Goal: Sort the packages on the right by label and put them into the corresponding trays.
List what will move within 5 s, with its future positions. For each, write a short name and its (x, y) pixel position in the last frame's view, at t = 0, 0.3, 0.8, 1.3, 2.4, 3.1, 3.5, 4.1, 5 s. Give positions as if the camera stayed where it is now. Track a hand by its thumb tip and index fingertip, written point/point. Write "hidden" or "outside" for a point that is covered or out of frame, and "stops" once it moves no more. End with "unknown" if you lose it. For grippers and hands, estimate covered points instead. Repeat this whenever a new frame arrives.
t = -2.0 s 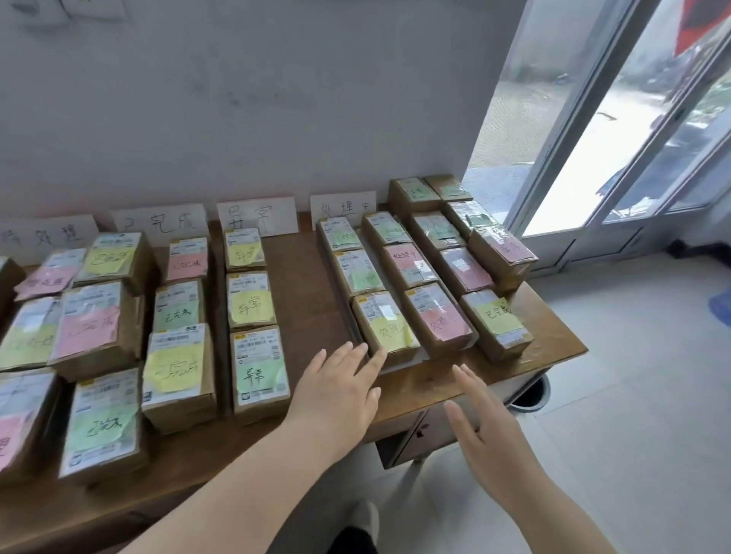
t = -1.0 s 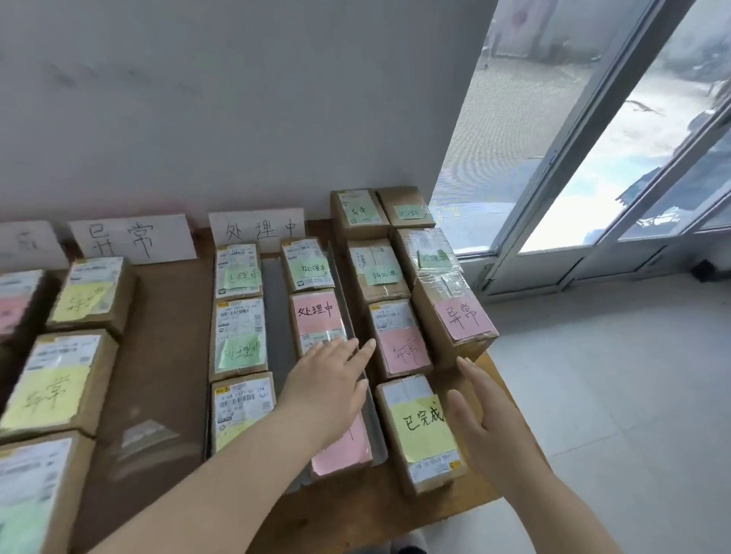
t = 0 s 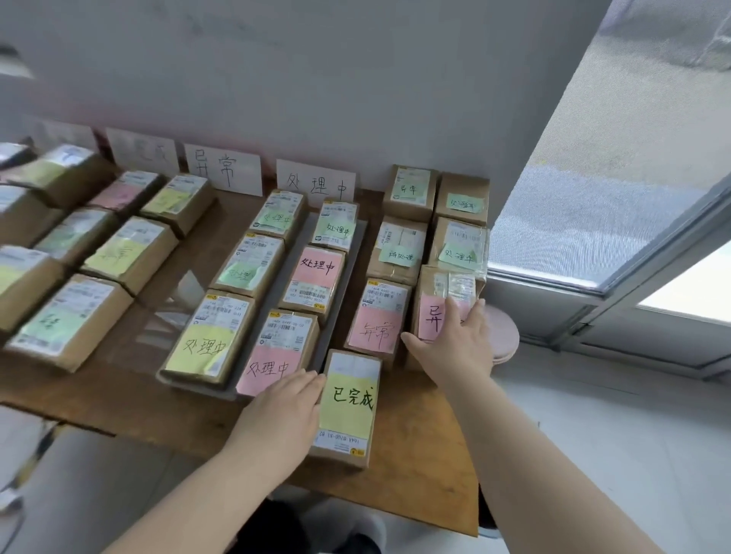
box with yellow 已完成 note: (347, 407) (347, 407) (361, 411) (385, 431) (392, 343) (117, 257) outside (8, 211) outside
tall taped box with pink 异常 note: (444, 311) (445, 325) (443, 355) (453, 395) (472, 349) (227, 265) (108, 268) (187, 217) (207, 205)
left hand: (323, 389)/(329, 353) (322, 412)/(328, 383) (350, 414)/(332, 377) (375, 457)/(359, 402) (365, 382)/(364, 332) (82, 293)/(107, 257) outside outside outside
right hand: (403, 330)/(449, 295) (409, 358)/(445, 318) (405, 391)/(444, 342) (412, 439)/(451, 384) (485, 400)/(490, 345) (163, 316)/(252, 268) (46, 302)/(138, 266) (166, 211)/(207, 217) (207, 203)/(236, 200)

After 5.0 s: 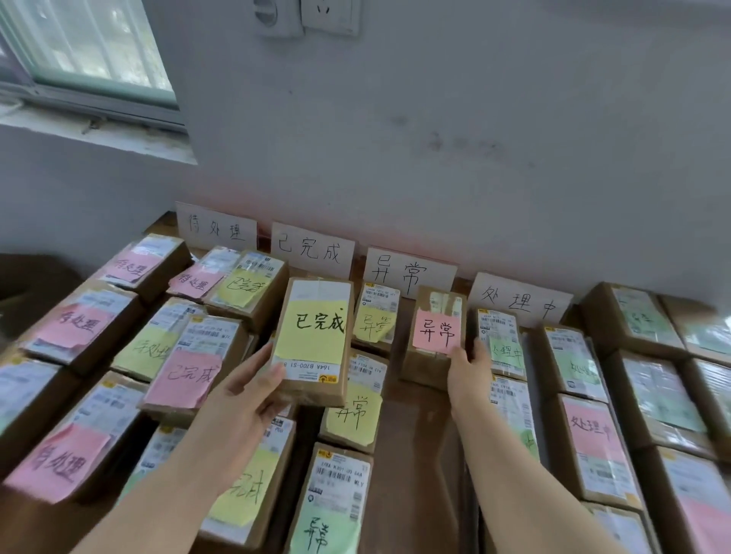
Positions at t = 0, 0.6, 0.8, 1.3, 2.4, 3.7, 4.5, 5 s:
box with yellow 已完成 note: (313, 339) (286, 346) (288, 377) (287, 353) (273, 356) stops
left hand: (282, 372)/(287, 343) (234, 372)/(243, 346) (232, 403)/(250, 373) (233, 360)/(244, 334) (281, 419)/(304, 365) outside outside/(717, 495) (720, 531)/(670, 476)
right hand: (457, 345)/(476, 336) (297, 378)/(297, 347) (275, 416)/(297, 377) (286, 386)/(306, 355) (294, 431)/(331, 373) outside outside outside

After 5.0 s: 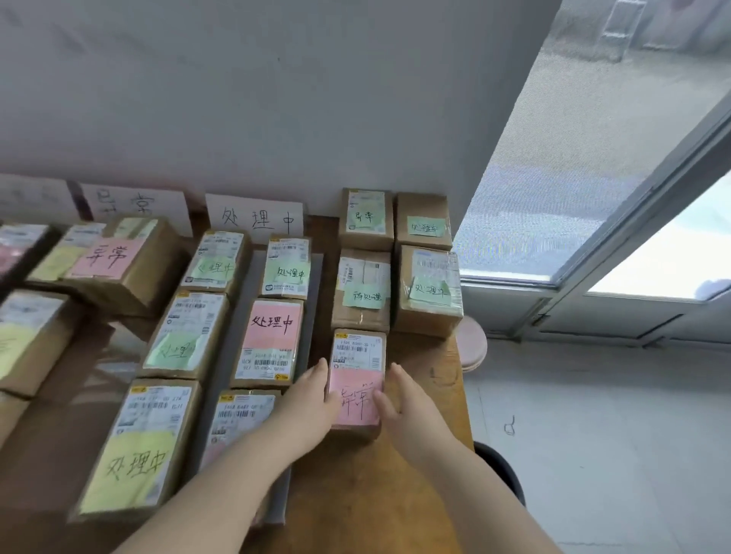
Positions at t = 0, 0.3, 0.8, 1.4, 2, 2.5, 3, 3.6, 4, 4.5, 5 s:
flat box with pink 异常 note and shipping label: (356, 382) (359, 394) (330, 335) (258, 332) (296, 369) (294, 402) (305, 432) (274, 438) (4, 468) outside outside
box with green 待处理 note: (362, 290) (362, 290) (362, 290) (363, 298) (371, 374) (377, 391) (379, 415) (387, 391) (226, 392) outside (33, 390)
left hand: (339, 387)/(325, 350) (366, 408)/(356, 383) (328, 359)/(304, 315) (247, 353)/(223, 320) (273, 393)/(266, 345) (277, 435)/(258, 381) (298, 463)/(259, 405) (260, 507)/(243, 447) outside outside outside
right hand: (371, 387)/(383, 357) (387, 391)/(384, 364) (370, 329)/(362, 307) (335, 329)/(346, 302) (338, 410)/(345, 385) (348, 442)/(431, 403) (352, 500)/(409, 427) (370, 498)/(401, 440) (193, 533)/(225, 465) outside outside/(9, 461)

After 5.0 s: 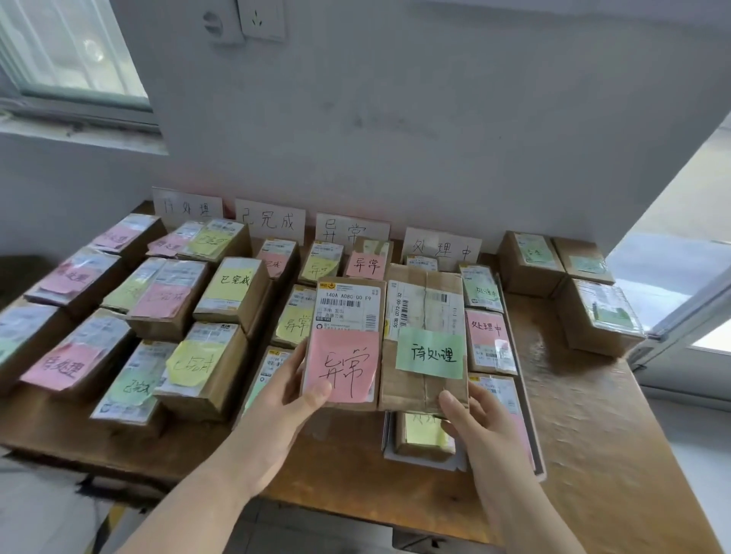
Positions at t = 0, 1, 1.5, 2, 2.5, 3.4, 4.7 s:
flat box with pink 异常 note and shipping label: (344, 343) (347, 351) (365, 340) stops
box with green 待处理 note: (424, 339) (437, 294) (451, 314) (381, 284) (302, 276) (53, 290) outside
left hand: (340, 382)/(319, 338) (337, 358)/(327, 342) (349, 350)/(337, 334) (338, 313)/(339, 289) (267, 306)/(268, 283) outside/(23, 292) outside
right hand: (438, 394)/(445, 376) (451, 336)/(444, 336) (466, 358)/(465, 360) (396, 331)/(408, 317) (323, 324)/(332, 310) (81, 332)/(103, 319) outside/(14, 333)

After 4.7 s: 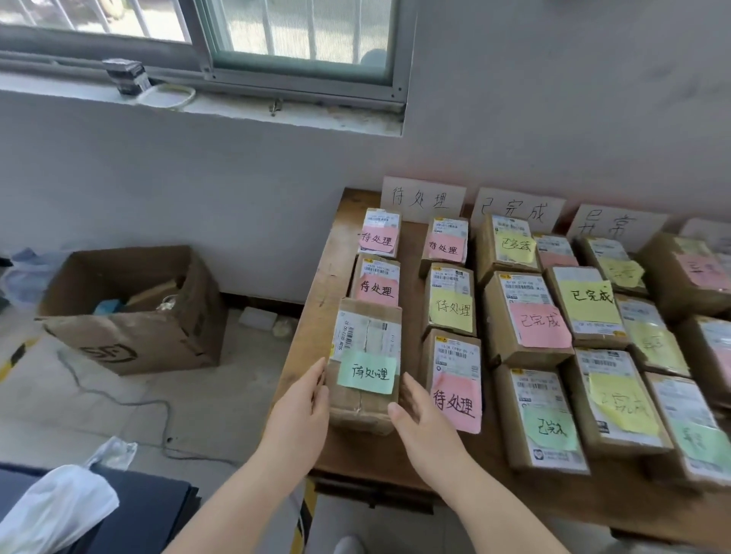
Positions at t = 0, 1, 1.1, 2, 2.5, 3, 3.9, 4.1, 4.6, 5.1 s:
box with green 待处理 note: (364, 363) (388, 376) (388, 376) hidden hidden hidden hidden hidden hidden hidden
left hand: (325, 380)/(322, 346) (545, 383)/(537, 332) (600, 395)/(590, 341) outside outside outside outside outside outside outside
right hand: (389, 403)/(402, 369) (589, 393)/(600, 340) (646, 414)/(657, 352) outside outside outside outside outside outside outside

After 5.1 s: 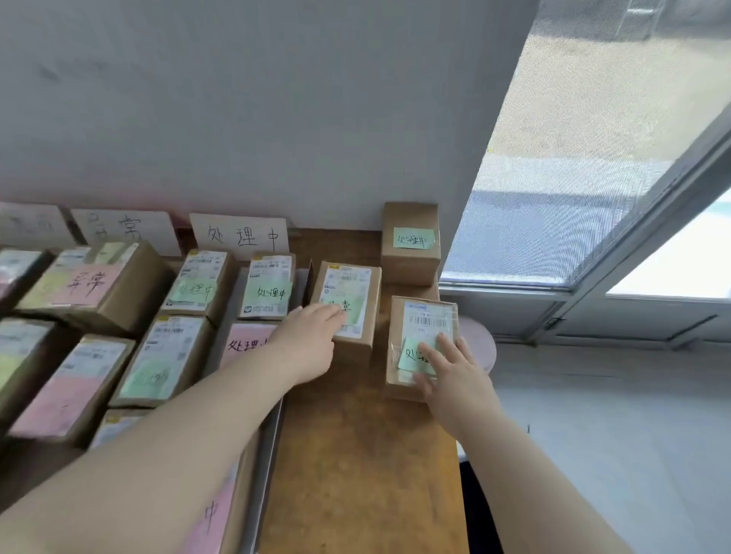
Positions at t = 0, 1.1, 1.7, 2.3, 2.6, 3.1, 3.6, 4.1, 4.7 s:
glossy taped box with green 处理中 note: (421, 346) (429, 376) (338, 342) (200, 470) (193, 483) (185, 490) stops
box with green 异常 note: (345, 308) (337, 372) (214, 348) (28, 437) outside outside (10, 440) outside outside
left hand: (330, 334)/(347, 300) (338, 412)/(309, 370) (187, 418)/(167, 362) outside outside outside outside outside outside
right hand: (414, 367)/(419, 335) (443, 416)/(452, 378) (350, 405)/(372, 337) (180, 527)/(240, 476) (178, 528)/(230, 488) (180, 522)/(241, 478) (69, 505)/(141, 420) outside outside

